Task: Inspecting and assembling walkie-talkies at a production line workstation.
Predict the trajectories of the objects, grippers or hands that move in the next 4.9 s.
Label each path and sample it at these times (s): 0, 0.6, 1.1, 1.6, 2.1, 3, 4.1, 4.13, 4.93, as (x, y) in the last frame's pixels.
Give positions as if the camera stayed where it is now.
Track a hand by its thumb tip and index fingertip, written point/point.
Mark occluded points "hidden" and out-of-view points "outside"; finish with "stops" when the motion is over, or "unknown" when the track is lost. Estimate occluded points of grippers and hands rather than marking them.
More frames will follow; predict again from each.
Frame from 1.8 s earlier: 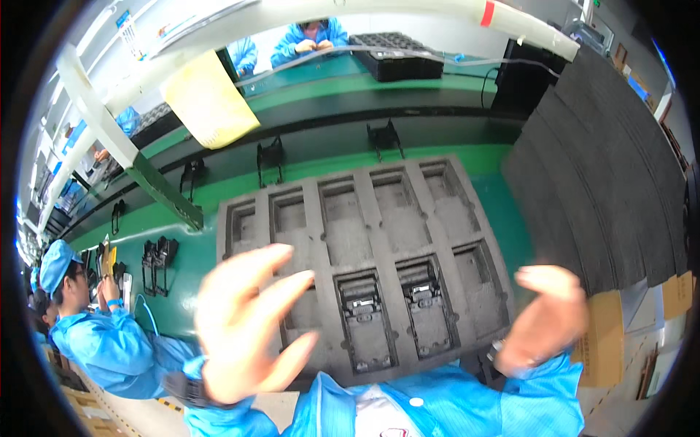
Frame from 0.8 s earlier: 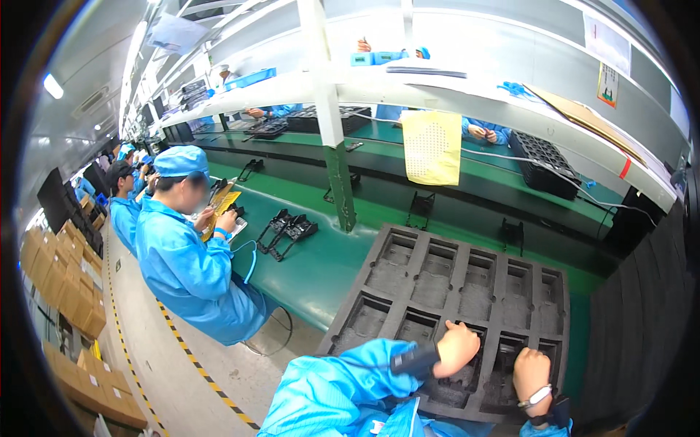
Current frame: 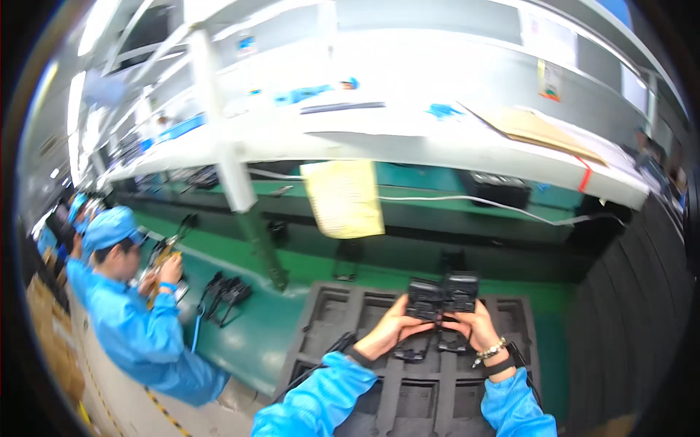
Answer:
black walkie-talkie housing frame: (421, 312) (425, 292) (426, 294) (432, 301) (438, 302) (436, 300) (414, 295) (413, 295) (422, 298)
left hand: (419, 321)/(422, 292) (392, 291)/(419, 287) (399, 298)/(412, 284) (429, 326)/(404, 281) (434, 335)/(412, 281) (430, 328)/(413, 284) (396, 299)/(389, 287) stops
right hand: (456, 312)/(453, 295) (474, 296)/(443, 293) (466, 301)/(453, 296) (442, 326)/(442, 302) (442, 336)/(446, 299) (444, 331)/(445, 300) (466, 298)/(442, 298) stops

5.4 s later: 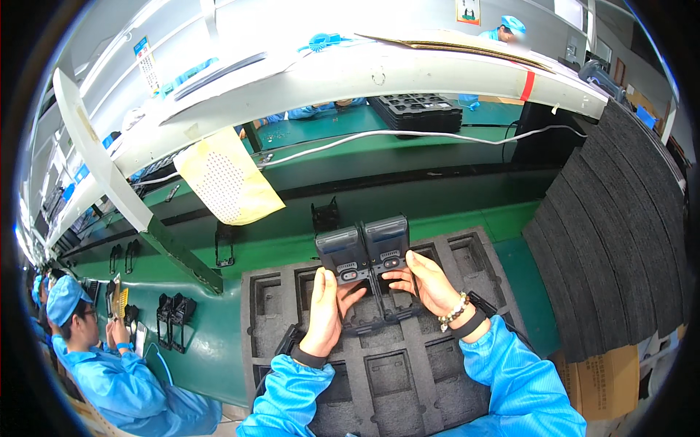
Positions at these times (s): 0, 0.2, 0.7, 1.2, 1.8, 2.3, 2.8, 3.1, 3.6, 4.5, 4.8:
black walkie-talkie housing frame: (349, 273) (343, 272) (353, 275) (354, 277) (350, 276) (349, 275) (350, 276) (351, 275) (353, 279) (365, 287) (360, 282)
black walkie-talkie housing frame: (392, 262) (392, 261) (398, 259) (398, 259) (394, 261) (394, 260) (395, 260) (394, 260) (417, 258) (431, 264) (415, 255)
left hand: (328, 270)/(340, 265) (320, 269)/(342, 257) (321, 269)/(348, 256) (323, 269)/(351, 257) (322, 269)/(345, 260) (319, 268)/(345, 254) (319, 268)/(346, 254) (319, 268)/(346, 255) (322, 270)/(350, 259) (341, 276)/(359, 274) (335, 271)/(352, 268)
right hand: (411, 252)/(390, 257) (413, 250)/(393, 255) (416, 250)/(399, 250) (414, 249)/(402, 243) (411, 252)/(401, 245) (412, 251)/(401, 246) (411, 252)/(401, 246) (412, 251)/(401, 246) (426, 246)/(405, 253) (429, 244)/(404, 241) (423, 244)/(396, 258)

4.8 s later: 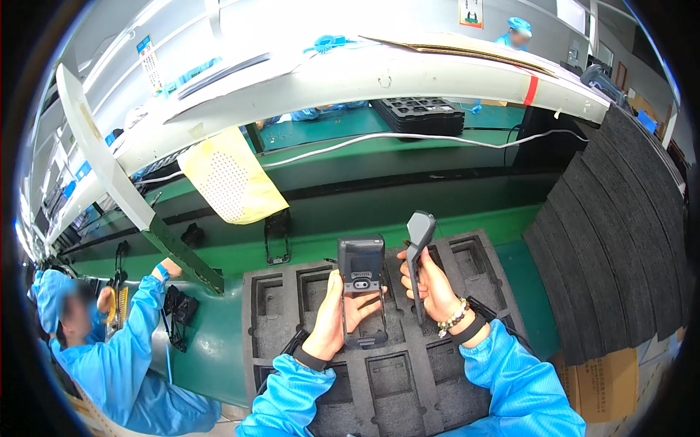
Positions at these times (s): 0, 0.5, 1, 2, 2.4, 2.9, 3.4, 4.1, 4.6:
black walkie-talkie housing frame: (417, 257) (419, 267) (408, 272) (404, 267) (420, 259) (401, 270) (393, 268) (389, 271) (389, 272)
left hand: (336, 273)/(354, 270) (346, 276)/(363, 273) (353, 281)/(370, 279) (326, 272)/(359, 268) (326, 272)/(363, 265) (350, 285)/(341, 271) (354, 284)/(346, 271) (355, 281)/(350, 273) (356, 284)/(354, 277)
right hand: (425, 246)/(398, 260) (444, 245)/(400, 245) (430, 250)/(405, 256) (424, 249)/(407, 257) (427, 247)/(398, 257) (408, 257)/(382, 264) (403, 265)/(380, 264) (393, 275)/(380, 265) (394, 275)/(379, 265)

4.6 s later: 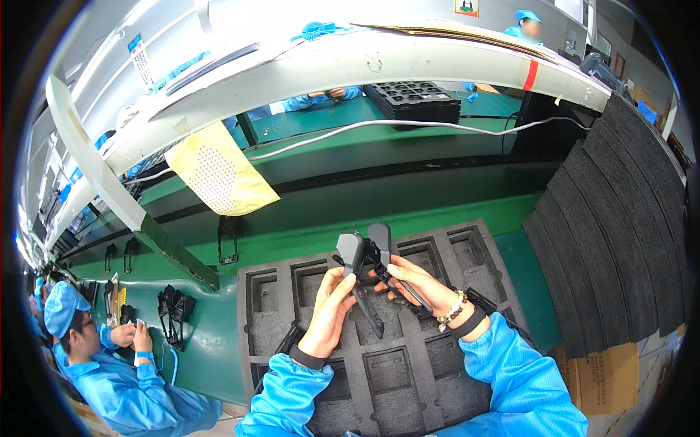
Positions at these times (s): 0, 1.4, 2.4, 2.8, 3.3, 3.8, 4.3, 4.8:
black walkie-talkie housing frame: (355, 276) (355, 276) (332, 278) (327, 270) (322, 275) (318, 270) (331, 198) (325, 204)
black walkie-talkie housing frame: (386, 264) (388, 263) (392, 273) (397, 257) (396, 250) (413, 245) (437, 181) (443, 182)
left hand: (352, 277)/(350, 270) (350, 276)/(351, 272) (347, 311)/(331, 257) (301, 264)/(330, 249) (296, 258)/(335, 248) (309, 236)/(312, 231) (325, 196)/(313, 185) (327, 206)/(320, 198)
right hand: (391, 267)/(376, 257) (391, 268)/(383, 251) (384, 309)/(393, 243) (389, 274)/(401, 232) (394, 265)/(407, 230) (429, 194)/(409, 205) (436, 168)/(432, 177) (440, 183)/(440, 181)

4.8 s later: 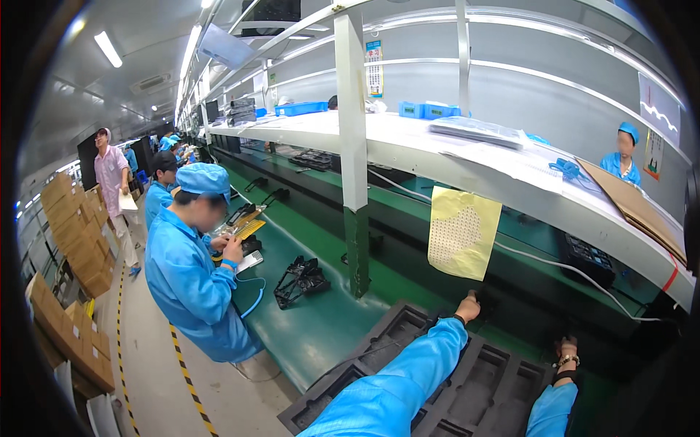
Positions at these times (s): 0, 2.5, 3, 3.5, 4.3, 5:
black walkie-talkie housing frame: (479, 299) (438, 302) stops
black walkie-talkie housing frame: (567, 338) (526, 339) stops
left hand: (477, 301)/(475, 291) outside/(557, 430) unknown

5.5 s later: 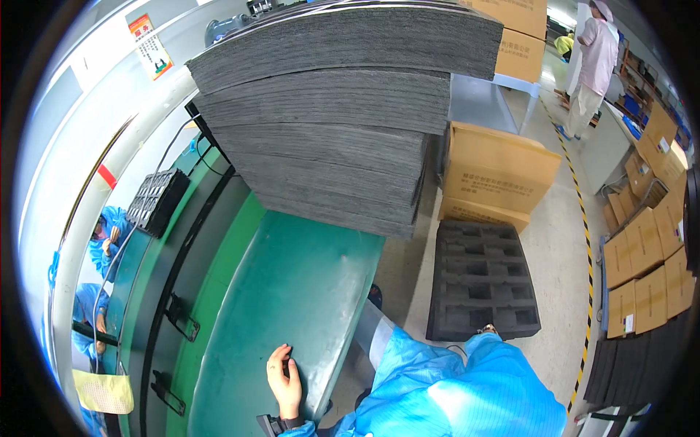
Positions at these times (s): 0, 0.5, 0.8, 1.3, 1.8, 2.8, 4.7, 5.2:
gray foam tray: (483, 282) (467, 295) (467, 295) (467, 295) (467, 295) (467, 295) hidden hidden
gray foam tray filled with housings: (350, 44) (350, 44) (350, 44) (342, 28) (319, 75) (419, 76) (334, 104) (332, 124)
left hand: (290, 362)/(289, 351) (290, 360)/(291, 351) (294, 360)/(295, 350) (292, 356)/(293, 347) (294, 359)/(294, 351) (276, 340)/(262, 315) (132, 212)/(173, 168) (198, 254)/(171, 193)
right hand: (475, 343)/(481, 340) (481, 291)/(479, 293) (504, 154)/(523, 137) (414, 64)/(425, 8) (383, 304)/(406, 240) (619, 122)/(619, 101) unknown

